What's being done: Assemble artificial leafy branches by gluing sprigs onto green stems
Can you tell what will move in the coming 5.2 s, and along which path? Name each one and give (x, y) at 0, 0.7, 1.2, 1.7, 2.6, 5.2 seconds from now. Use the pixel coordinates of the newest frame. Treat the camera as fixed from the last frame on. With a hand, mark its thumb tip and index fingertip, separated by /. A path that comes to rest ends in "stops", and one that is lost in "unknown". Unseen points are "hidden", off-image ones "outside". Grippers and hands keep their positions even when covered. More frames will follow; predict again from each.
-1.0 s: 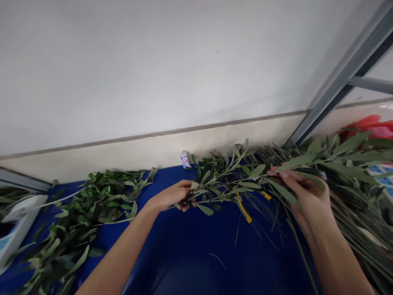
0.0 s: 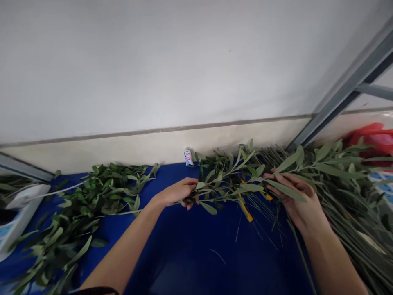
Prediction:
long artificial leafy branch: (253, 183) (240, 196) (223, 176) (199, 169) (186, 184) hidden
left hand: (197, 193)/(205, 192) (200, 179)/(205, 178) (179, 185)/(186, 178) (147, 179)/(150, 174) (128, 164)/(132, 167) (206, 209)/(209, 205)
right hand: (276, 177)/(273, 176) (251, 248)/(239, 227) (204, 237)/(201, 185) (243, 174)/(229, 169) unknown

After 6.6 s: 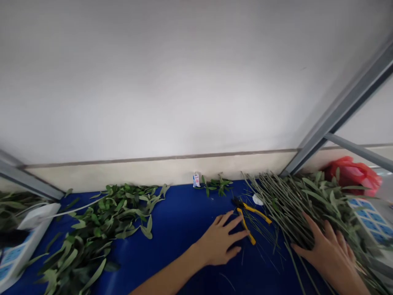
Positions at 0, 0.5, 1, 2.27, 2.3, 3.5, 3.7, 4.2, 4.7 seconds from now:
small bunch of green leaf sprigs: (217, 184) (217, 184) (217, 184) (210, 199) (208, 203) (185, 218) stops
small glue tube: (196, 179) (196, 179) (196, 179) (196, 179) (196, 179) (197, 178) (189, 180) (168, 184) (167, 184)
tiny white glue cap: hidden hidden hidden (205, 184) (205, 184) (203, 184) (203, 184) (180, 189) (178, 189)
left hand: (238, 252)/(250, 235) (224, 239)/(233, 225) (184, 226)/(184, 227) (159, 207)/(163, 201) (158, 207)/(161, 201) (200, 181)/(198, 183) (192, 186)/(191, 184) (171, 187)/(170, 188) (163, 185)/(163, 182)
right hand: (292, 234)/(303, 213) (267, 192)/(267, 190) (191, 218)/(202, 216) (214, 204)/(211, 201) (213, 207)/(209, 203) (206, 184)/(210, 187) (206, 185)/(208, 187) (180, 190)/(184, 193) (232, 194)/(231, 193)

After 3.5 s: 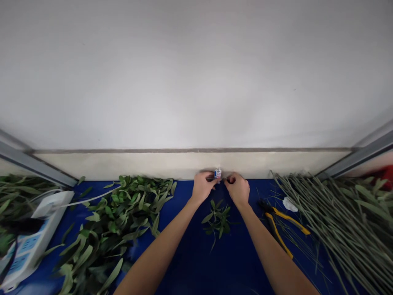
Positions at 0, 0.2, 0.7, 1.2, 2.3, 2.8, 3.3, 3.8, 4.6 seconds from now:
small glue tube: (218, 174) (210, 176) (186, 179) stops
tiny white glue cap: (225, 180) (226, 181) (200, 186) stops
crumpled white tissue: (290, 204) (290, 204) (290, 204) (290, 204) hidden (280, 198) (261, 195) (236, 206) (204, 213)
left hand: (221, 177)/(218, 179) (213, 182)/(210, 180) (189, 182)/(187, 182) (181, 180)/(180, 176) (194, 211)/(196, 201) (200, 208)/(203, 199) (208, 217)/(207, 195) (215, 225)/(211, 194) (207, 207)/(207, 195)
right hand: (227, 180)/(231, 184) (227, 182)/(229, 183) (197, 185)/(202, 188) (259, 195)/(256, 193) (294, 206)/(279, 202) (284, 197)/(281, 197) (265, 199)/(266, 196) (240, 210)/(238, 200) (216, 228)/(217, 212)

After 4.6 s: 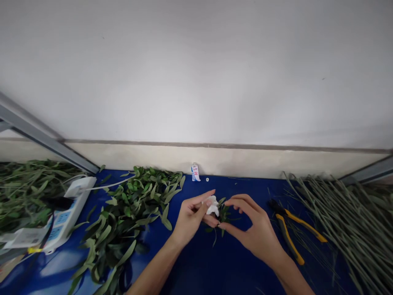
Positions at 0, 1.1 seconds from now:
crumpled white tissue: (212, 206) (229, 197)
left hand: (214, 201)/(215, 190) (168, 204)/(189, 177)
right hand: (222, 222)/(224, 207) (230, 199)/(229, 193)

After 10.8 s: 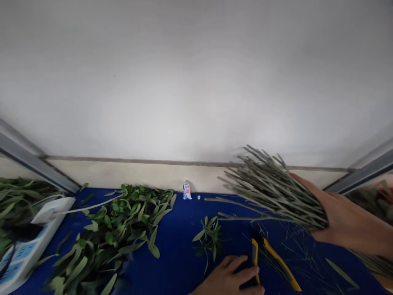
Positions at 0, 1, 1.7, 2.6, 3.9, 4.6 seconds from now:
small bunch of green leaf sprigs: (209, 236) (209, 236) (219, 233) (212, 255) (210, 261) (212, 263)
bundle of bare green stems: (301, 202) (277, 209) hidden (268, 204) (270, 206) (270, 208)
left hand: outside/(261, 289) (252, 286)/(256, 273) (218, 246)/(218, 230) (205, 259)/(209, 259) (205, 263)/(210, 260) (207, 264)/(213, 260)
right hand: (317, 226)/(291, 176) (287, 222)/(260, 188) unknown

